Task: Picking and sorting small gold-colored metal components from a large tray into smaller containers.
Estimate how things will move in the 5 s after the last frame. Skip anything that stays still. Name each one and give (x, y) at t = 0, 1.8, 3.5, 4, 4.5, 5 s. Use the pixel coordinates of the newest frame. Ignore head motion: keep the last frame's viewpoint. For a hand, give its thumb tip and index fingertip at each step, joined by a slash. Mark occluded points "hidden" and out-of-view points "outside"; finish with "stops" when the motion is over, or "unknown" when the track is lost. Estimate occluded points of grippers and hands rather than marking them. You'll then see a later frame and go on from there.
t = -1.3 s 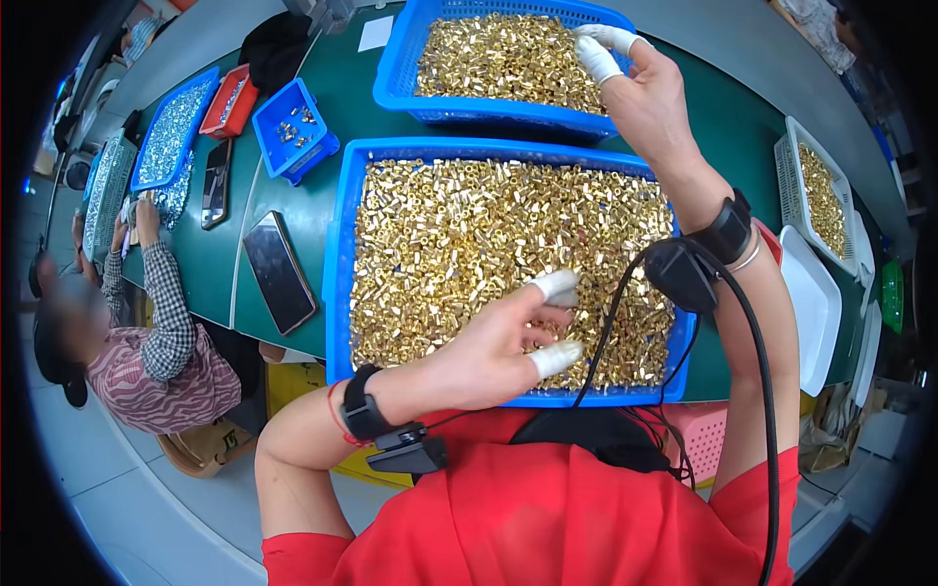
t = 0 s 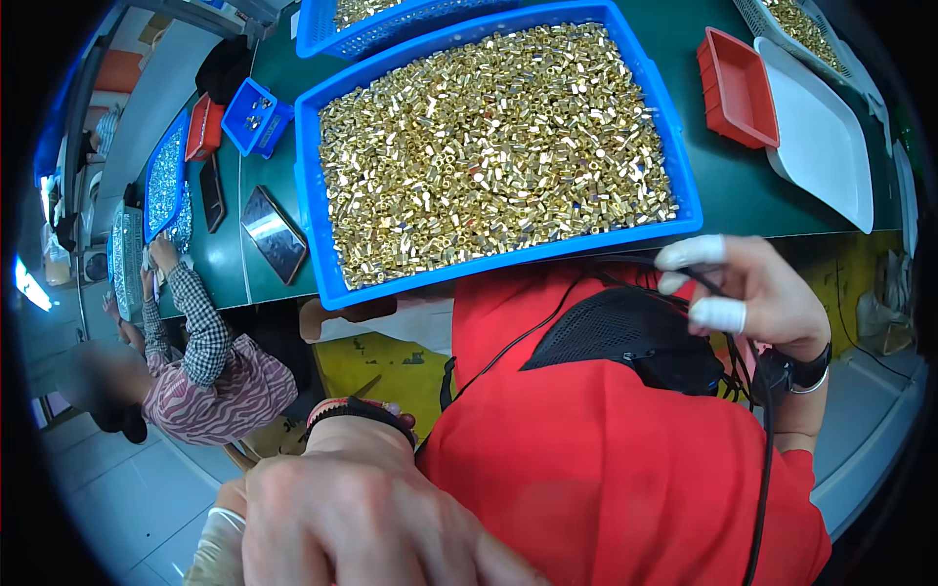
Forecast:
right hand: (700, 312)/(664, 260) (886, 351)/(891, 322) unknown

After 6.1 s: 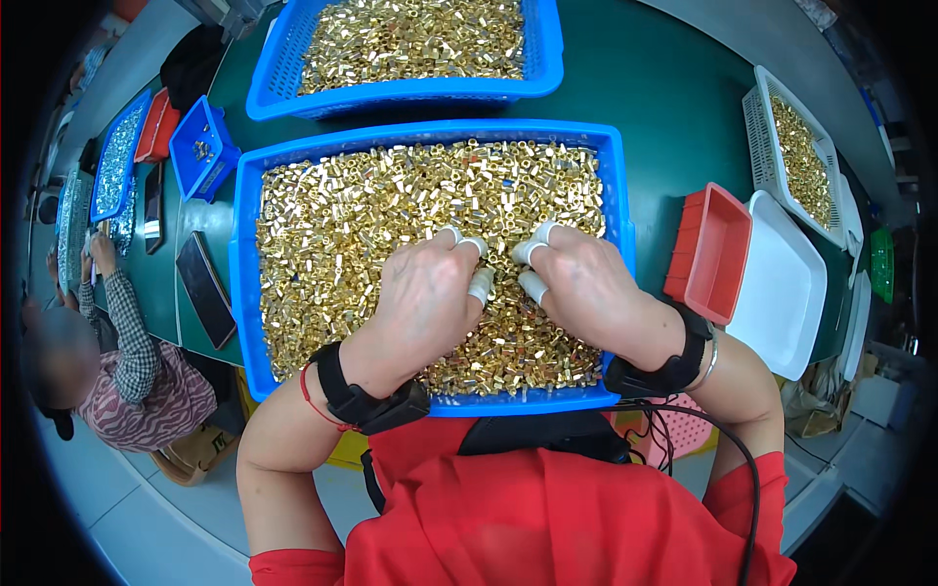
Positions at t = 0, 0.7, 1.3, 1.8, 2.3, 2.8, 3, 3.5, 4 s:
bunch of small gold metal components: hidden hidden hidden hidden hidden (493, 253) (484, 176) hidden hidden
left hand: (479, 279)/(474, 258) (478, 274)/(474, 259) (476, 264)/(478, 254) (479, 270)/(477, 264) (482, 276)/(476, 268) (468, 254)/(466, 251) (465, 183)/(470, 175) (470, 181)/(473, 158) (478, 305)/(474, 279)
right hand: (528, 282)/(525, 257) (523, 283)/(521, 260) (517, 283)/(516, 260) (515, 282)/(515, 261) (513, 280)/(516, 265) (516, 263)/(521, 243) (497, 197)/(503, 169) (521, 194)/(514, 175) (531, 293)/(527, 281)

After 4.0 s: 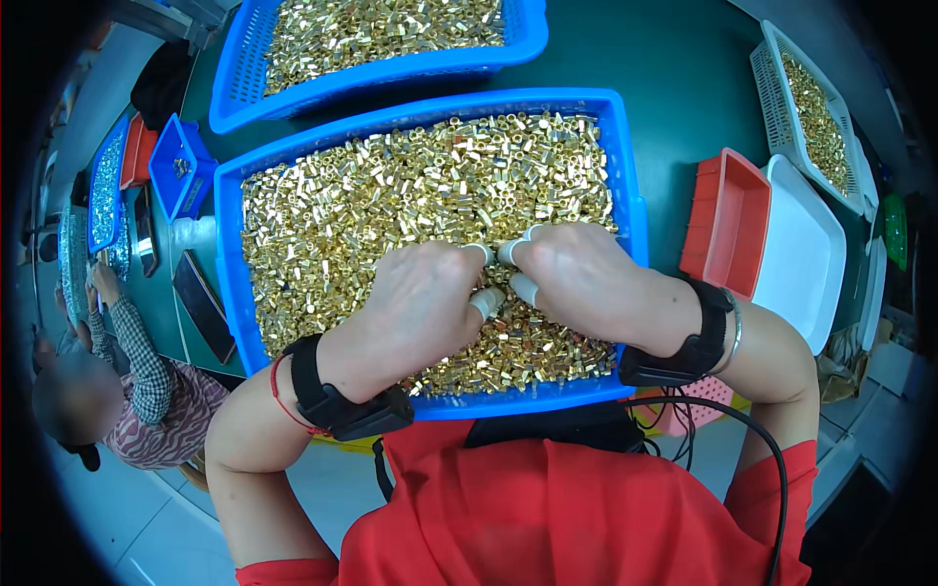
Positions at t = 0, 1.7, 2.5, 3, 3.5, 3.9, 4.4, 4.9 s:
left hand: (480, 297)/(474, 269) (477, 283)/(467, 278) (469, 212)/(466, 203) (492, 304)/(494, 289) (496, 302)/(494, 289) (485, 308)/(492, 301) (494, 322)/(495, 305) (477, 324)/(486, 313)
right hand: (536, 279)/(531, 267) (518, 272)/(529, 263) (524, 200)/(520, 188) (537, 307)/(544, 290) (534, 309)/(541, 292) (565, 307)/(564, 290) (534, 319)/(541, 309) (538, 334)/(542, 324)

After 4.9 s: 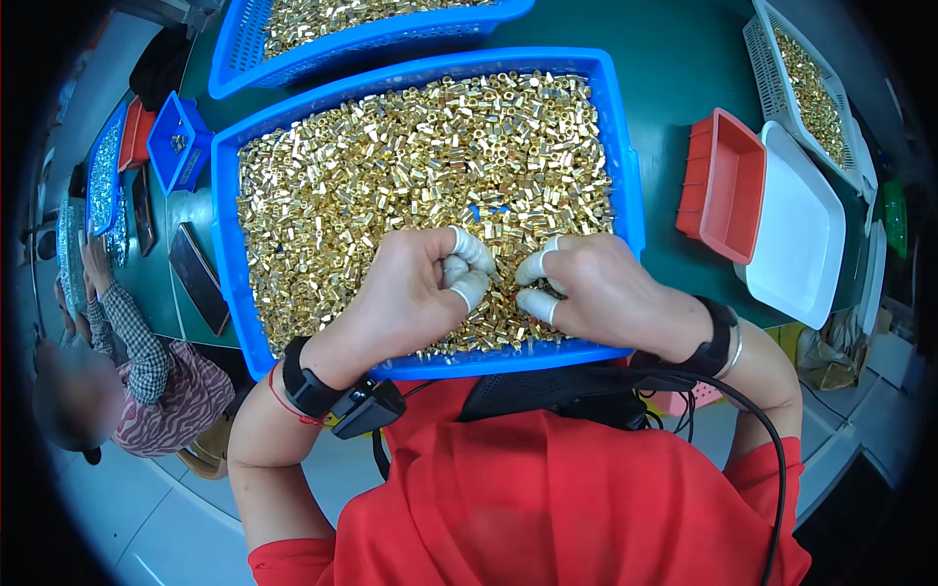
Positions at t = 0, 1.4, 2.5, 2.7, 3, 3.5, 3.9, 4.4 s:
left hand: (473, 281)/(482, 270) (445, 230)/(441, 209) (456, 227)/(449, 225) (457, 228)/(453, 219) (453, 227)/(451, 219) (477, 247)/(483, 218) (457, 248)/(467, 218) (408, 223)/(417, 209)
right hand: (535, 291)/(539, 282) (490, 229)/(487, 212) (489, 216)/(500, 211) (490, 226)/(503, 219) (484, 222)/(495, 214) (485, 224)/(491, 236) (491, 208)/(497, 219) (490, 216)/(479, 194)

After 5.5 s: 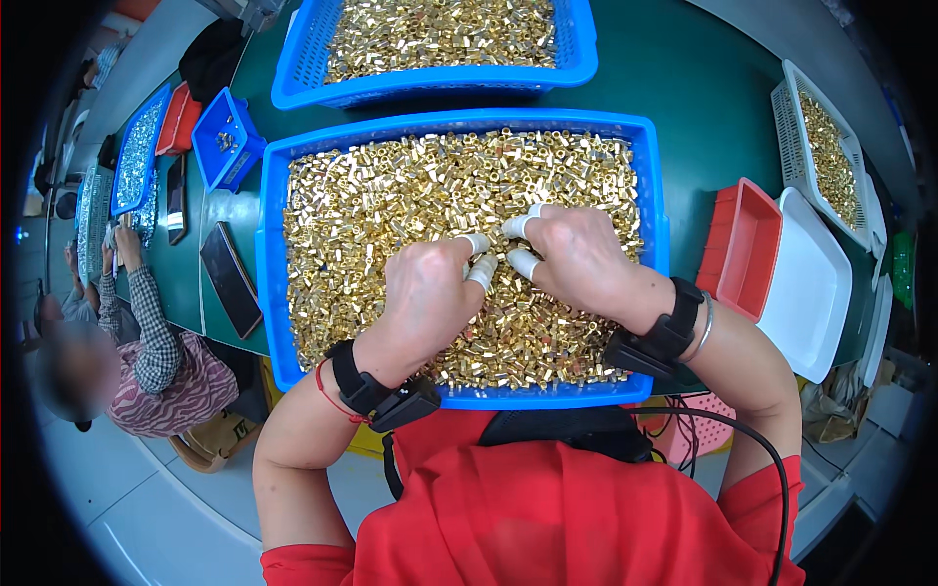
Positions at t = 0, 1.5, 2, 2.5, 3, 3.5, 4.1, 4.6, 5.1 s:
bunch of small gold metal components: hidden (498, 277) (458, 106) hidden hidden hidden hidden hidden hidden
left hand: (485, 262)/(479, 248) (490, 263)/(524, 267) (440, 56)/(478, 58) (531, 222)/(532, 200) (531, 227)/(528, 209) (529, 228)/(530, 211) (529, 231)/(528, 209) (526, 236)/(526, 213) (534, 239)/(517, 229)
right hand: (518, 255)/(515, 234) (506, 333)/(493, 307) (590, 227)/(584, 207) (572, 225)/(567, 198) (569, 227)/(569, 208) (569, 224)/(569, 209) (572, 211)/(568, 195) (565, 217)/(560, 197) (566, 220)/(563, 203)

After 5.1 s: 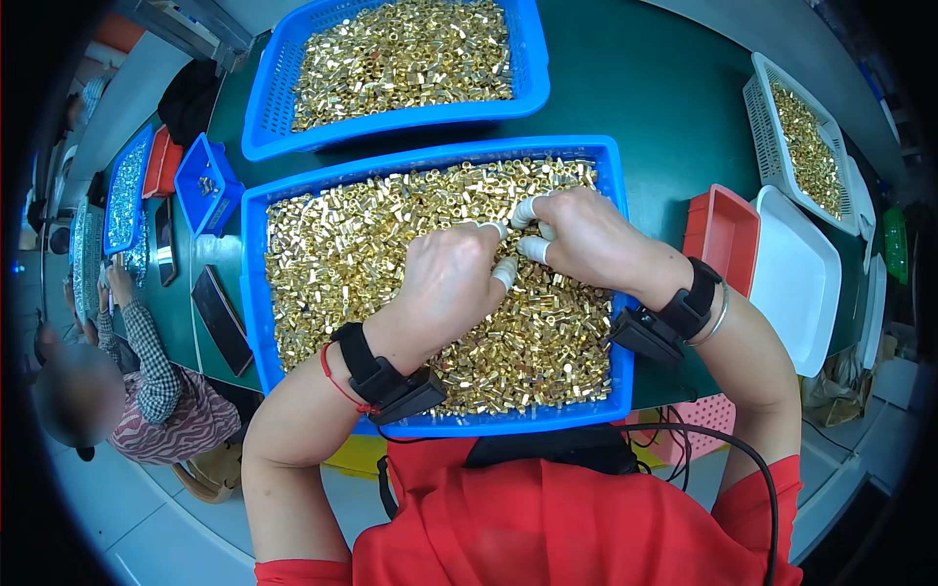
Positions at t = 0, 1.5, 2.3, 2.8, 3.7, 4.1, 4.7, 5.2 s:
bunch of small gold metal components: hidden hidden hidden hidden (497, 234) (489, 267) (412, 115) hidden
left hand: (502, 267)/(484, 258) (485, 261)/(484, 258) (494, 266)/(489, 261) (487, 263)/(488, 259) (495, 250)/(500, 240) (476, 240)/(502, 233) (399, 66)/(428, 67) (483, 262)/(488, 250)
right hand: (533, 245)/(530, 229) (536, 251)/(541, 238) (539, 255)/(538, 245) (533, 251)/(536, 239) (523, 236)/(521, 218) (512, 251)/(507, 227) (532, 246)/(529, 228) (519, 270)/(524, 252)

